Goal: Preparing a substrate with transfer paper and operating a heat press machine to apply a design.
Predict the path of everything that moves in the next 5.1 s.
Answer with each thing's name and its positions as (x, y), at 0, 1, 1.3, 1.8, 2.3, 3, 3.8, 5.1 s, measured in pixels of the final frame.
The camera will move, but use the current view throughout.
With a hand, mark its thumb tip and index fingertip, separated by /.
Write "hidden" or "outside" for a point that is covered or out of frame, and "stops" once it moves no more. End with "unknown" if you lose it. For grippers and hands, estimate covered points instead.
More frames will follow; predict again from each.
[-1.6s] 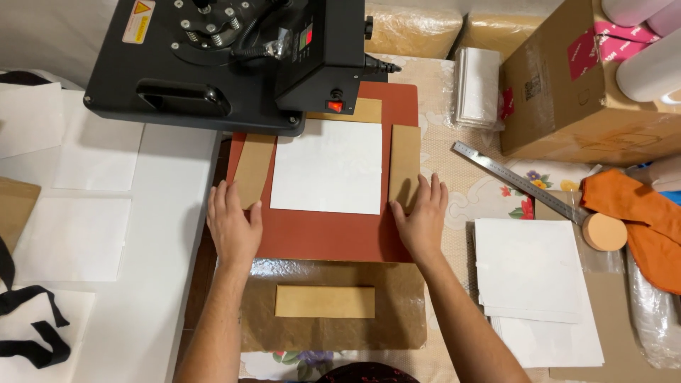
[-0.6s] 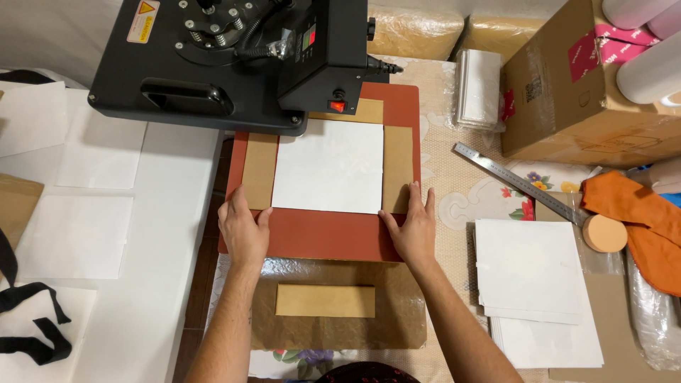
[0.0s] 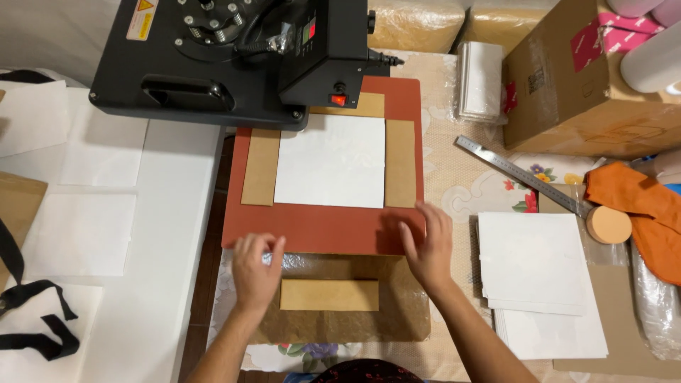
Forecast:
tan cardboard strip: (330, 295) (327, 294) (324, 244) (323, 226) (324, 226) (328, 220) stops
glossy brown Teflon sheet: (336, 283) (336, 283) (336, 283) (336, 283) (336, 283) (336, 283) (336, 283) (335, 230)
left hand: (284, 239)/(272, 240) (289, 302)/(277, 289) (291, 267)/(264, 240) (287, 253)/(267, 225) (289, 254)/(267, 224) (266, 316)/(257, 288) (247, 334)/(256, 323) (231, 160)/(227, 162)
right hand: (399, 227)/(419, 204) (383, 306)/(383, 286) (375, 260)/(385, 238) (363, 249)/(388, 226) (361, 253)/(386, 228) (404, 331)/(400, 299) (420, 346)/(410, 317) (428, 154)/(427, 157)

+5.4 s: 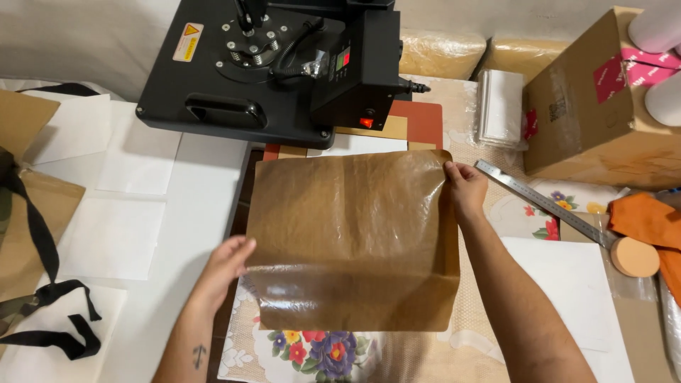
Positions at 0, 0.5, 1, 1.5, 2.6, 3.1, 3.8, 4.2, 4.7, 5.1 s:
glossy brown Teflon sheet: (354, 240) (348, 209) (350, 211) (358, 279) (358, 314) (359, 313) (359, 312) (358, 308) (357, 302) (349, 250)
left hand: (251, 235)/(250, 234) (249, 236)/(244, 225) (247, 239)/(249, 235) (252, 343)/(248, 342) (251, 343)/(250, 336) (256, 335)/(253, 328) (260, 334)/(258, 325) (270, 297)/(263, 286) (264, 273)/(255, 265) (253, 212)/(245, 209)
right hand: (448, 162)/(448, 163) (443, 134)/(443, 136) (441, 136)/(442, 139) (470, 223)/(466, 226) (385, 130)/(395, 115) (387, 134)/(386, 112) (389, 134)/(394, 119) (445, 179)/(455, 157) (463, 291)/(459, 288) (463, 204)/(457, 211)

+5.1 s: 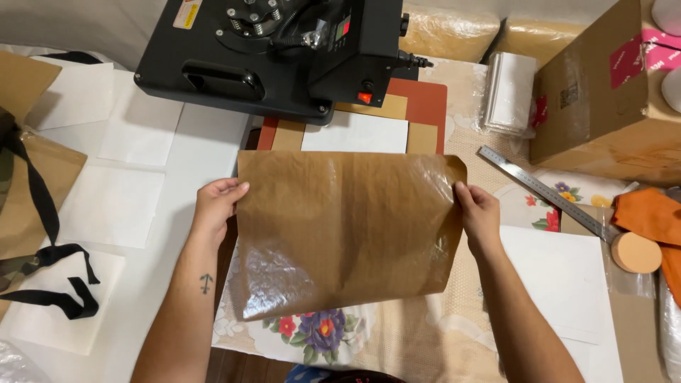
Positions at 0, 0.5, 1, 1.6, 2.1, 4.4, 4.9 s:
glossy brown Teflon sheet: (345, 229) (339, 201) (339, 190) (341, 181) (340, 190) hidden hidden
left hand: (250, 184)/(242, 181) (245, 151)/(242, 151) (247, 132)/(244, 133) (247, 130)/(246, 131) (247, 191)/(248, 182) unknown
right hand: (463, 187)/(457, 195) (444, 145)/(440, 153) (441, 121)/(437, 129) (443, 120)/(441, 125) (450, 132)/(447, 137) (388, 102)/(389, 92) (378, 103)/(377, 99)

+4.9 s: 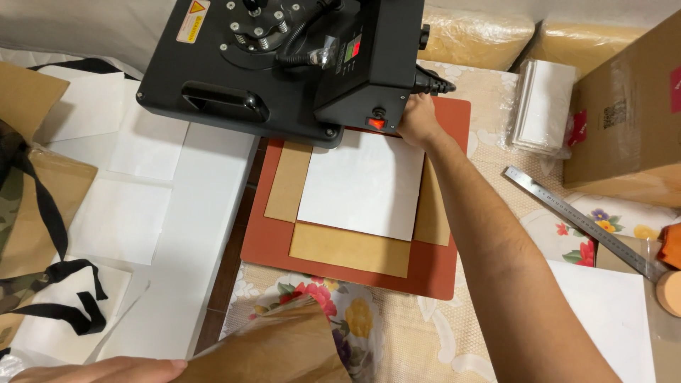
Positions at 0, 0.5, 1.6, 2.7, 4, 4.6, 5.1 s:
glossy brown Teflon sheet: hidden (264, 368) outside (380, 346) (349, 327) (327, 280) (325, 280)
right hand: (392, 117)/(391, 113) (436, 160)/(443, 153) outside (538, 309)/(528, 303) (481, 329)/(496, 282) (450, 283)/(462, 239) (448, 283)/(460, 240)

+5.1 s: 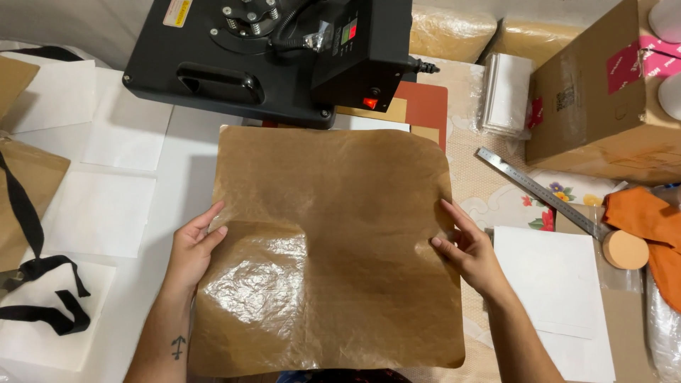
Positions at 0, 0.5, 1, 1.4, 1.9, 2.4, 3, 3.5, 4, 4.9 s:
glossy brown Teflon sheet: (328, 248) (326, 243) (335, 218) (339, 198) (347, 162) (346, 151) (350, 167) (355, 175) (263, 356) (263, 356)
black swing-away heat press head: (245, 49) (245, 49) (245, 49) (245, 49) (245, 49) (245, 49) (245, 49) (245, 49) (247, 41) (263, 112)
left hand: (223, 229)/(217, 200) (225, 224)/(219, 196) (233, 208)/(225, 181) (239, 193)/(231, 166) (248, 158)/(235, 151) (253, 148)/(231, 137) (239, 221)/(235, 220) (233, 215)/(230, 212) (239, 68)/(212, 59) (342, 174)/(309, 154)
right hand: (438, 242)/(446, 204) (435, 237)/(443, 198) (435, 214)/(442, 175) (436, 196)/(443, 157) (443, 166)/(453, 129) (444, 173)/(462, 155) (441, 242)/(449, 234) (491, 353)/(484, 350) outside (341, 201)/(357, 164)

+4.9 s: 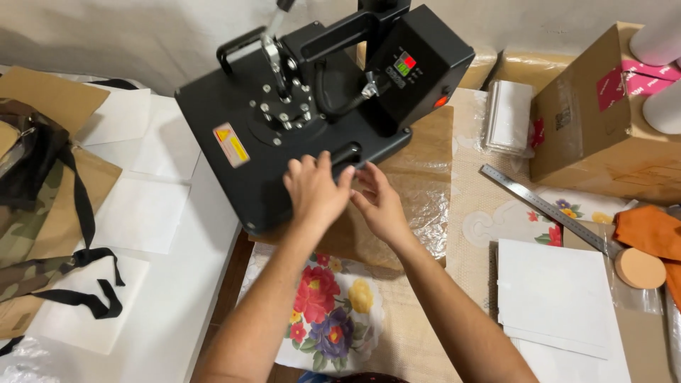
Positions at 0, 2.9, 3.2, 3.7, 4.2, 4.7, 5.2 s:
black swing-away heat press head: (287, 122) (360, 158) (359, 161) (360, 160) (360, 160) (359, 155) (366, 162)
left hand: (351, 172)/(324, 156) (286, 119)/(290, 96) (287, 122)/(290, 100) stops
right hand: (350, 195)/(365, 165) (329, 64)/(373, 28) (326, 138)/(362, 158) (305, 224)/(348, 213) (305, 212)/(346, 222) (302, 212)/(349, 220) (311, 200)/(333, 167)

